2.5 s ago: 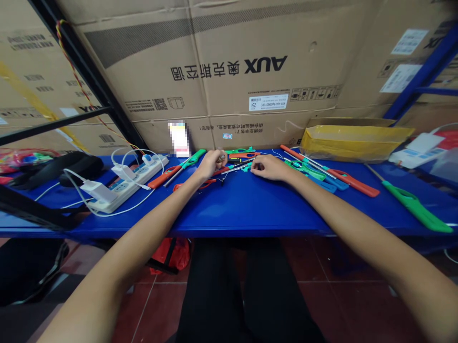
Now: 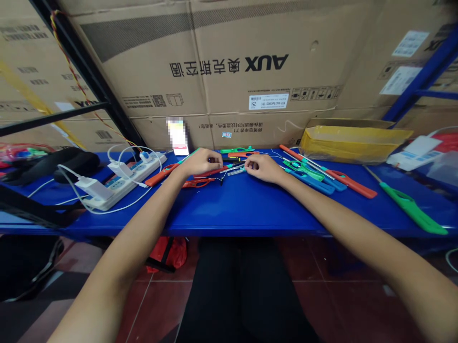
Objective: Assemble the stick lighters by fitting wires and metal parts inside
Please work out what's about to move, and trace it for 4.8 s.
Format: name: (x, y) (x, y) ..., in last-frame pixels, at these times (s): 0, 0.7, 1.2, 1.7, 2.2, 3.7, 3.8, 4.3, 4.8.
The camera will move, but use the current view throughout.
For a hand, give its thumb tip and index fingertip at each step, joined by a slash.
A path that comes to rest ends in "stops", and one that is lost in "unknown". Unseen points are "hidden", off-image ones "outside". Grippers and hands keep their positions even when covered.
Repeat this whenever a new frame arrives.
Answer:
thin white wire: (224, 175) (224, 174) (223, 150) (222, 144) (226, 146) (239, 148) (240, 147) (231, 148) (225, 150)
left hand: (220, 167)/(220, 170) (222, 182)/(220, 180) (218, 157)/(215, 158) (217, 146)/(214, 152) (223, 149)/(221, 157) (222, 156)/(221, 158) (225, 160)/(227, 156) (227, 151)/(225, 159) (221, 150)/(221, 154)
right hand: (247, 168)/(246, 170) (247, 168)/(245, 170) (251, 169)/(246, 171) (253, 166)/(250, 165) (253, 165)/(251, 166) (255, 142)/(257, 142) (253, 143)/(256, 143) (257, 140)/(262, 142) (251, 151)/(257, 151)

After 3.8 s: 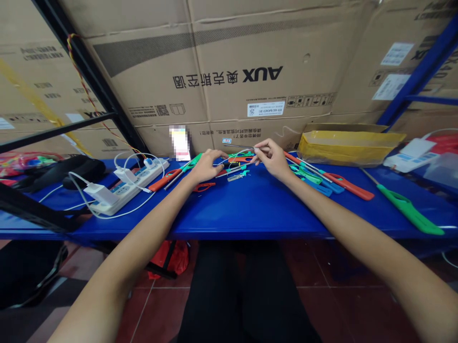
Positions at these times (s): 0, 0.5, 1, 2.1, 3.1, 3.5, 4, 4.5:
thin white wire: (240, 152) (231, 154) (226, 155) stops
thin metal rod: hidden (244, 149) (238, 150) (242, 157) (239, 157) (239, 160) stops
left hand: (226, 165)/(228, 161) (227, 156)/(225, 164) (221, 156)/(222, 159) (217, 156)/(217, 160) (222, 158)/(224, 161) stops
right hand: (252, 148)/(255, 149) (256, 145)/(261, 147) (250, 156)/(256, 156) (249, 155)/(247, 157) (249, 157)/(246, 159) (245, 161)/(244, 163) (244, 162)/(244, 167) (243, 162)/(243, 168)

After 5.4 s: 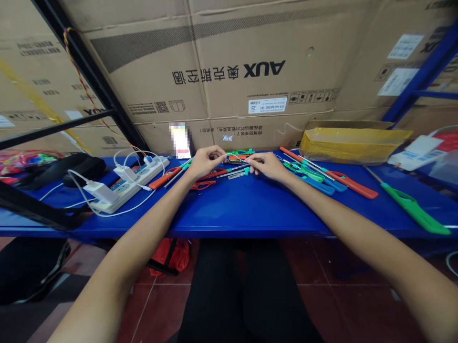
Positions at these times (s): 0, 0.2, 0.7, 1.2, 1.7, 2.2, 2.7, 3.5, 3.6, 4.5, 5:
left hand: (227, 157)/(226, 158) (228, 159)/(227, 161) (228, 158)/(228, 160) (228, 158)/(227, 160) (230, 161)/(229, 161) (229, 160)/(228, 161) (232, 164)/(233, 163) (220, 160)/(219, 162) (219, 159)/(218, 161) (216, 161)/(216, 162) (227, 165)/(230, 159)

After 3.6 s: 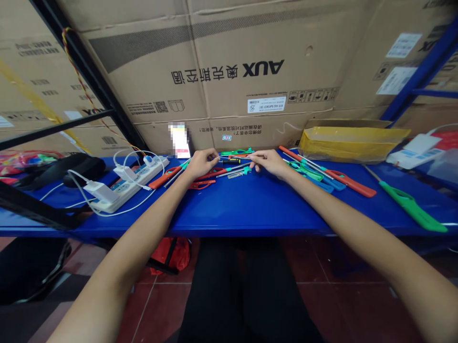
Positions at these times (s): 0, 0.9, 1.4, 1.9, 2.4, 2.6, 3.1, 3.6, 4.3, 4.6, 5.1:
thin white wire: (225, 157) (224, 159) (230, 159) (230, 162) (234, 162) (234, 163) (234, 161) hidden hidden hidden hidden
left hand: (219, 159)/(218, 161) (216, 160)/(215, 161) (226, 164)/(229, 158) (229, 163)/(229, 165) (234, 163)/(236, 164) (234, 163)/(235, 165) (232, 163)/(235, 166) (219, 158)/(222, 160) (197, 163)/(203, 163) (193, 172)/(199, 170) (196, 170)/(198, 170)
right hand: (246, 157)/(246, 161) (246, 160)/(246, 163) (245, 160)/(245, 163) (245, 161)/(244, 164) (245, 162)/(242, 163) (245, 164)/(241, 165) (248, 162)/(245, 166) (250, 163)/(246, 166) (253, 165)/(246, 166) stops

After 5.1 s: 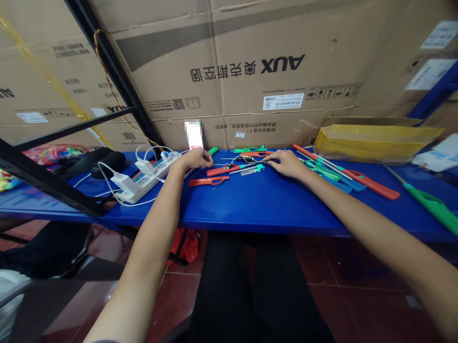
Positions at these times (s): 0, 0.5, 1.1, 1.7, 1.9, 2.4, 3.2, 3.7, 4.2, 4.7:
black igniter with wire: (248, 160) (242, 165) (236, 162) (237, 164) (237, 162) stops
left hand: (209, 166)/(211, 166) (215, 160)/(215, 161) (216, 153)/(213, 159) (216, 151)/(214, 158) (214, 153)/(212, 158) (217, 156)/(211, 161) (224, 164)/(218, 167) (223, 163)/(223, 168) (222, 162)/(221, 169) (214, 161)/(220, 162)
right hand: (268, 162)/(260, 163) (256, 161)/(250, 160) (233, 166)/(232, 163) (237, 166)/(231, 164) (237, 166)/(232, 162) (238, 159)/(235, 156) (233, 159)/(232, 158) (234, 159)/(233, 159) (232, 160)/(230, 161) (234, 158)/(233, 159)

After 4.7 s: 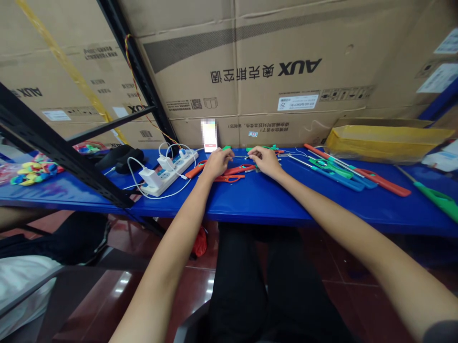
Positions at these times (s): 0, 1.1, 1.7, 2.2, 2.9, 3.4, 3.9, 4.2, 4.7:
left hand: (229, 157)/(234, 158) (229, 157)/(233, 159) (226, 160)/(230, 160) (224, 161)/(228, 162) stops
right hand: (249, 156)/(247, 156) (254, 153)/(253, 154) (252, 157)/(250, 157) (252, 157)/(249, 157) (252, 161)/(249, 160) (252, 161)/(249, 163) (260, 155)/(257, 157) stops

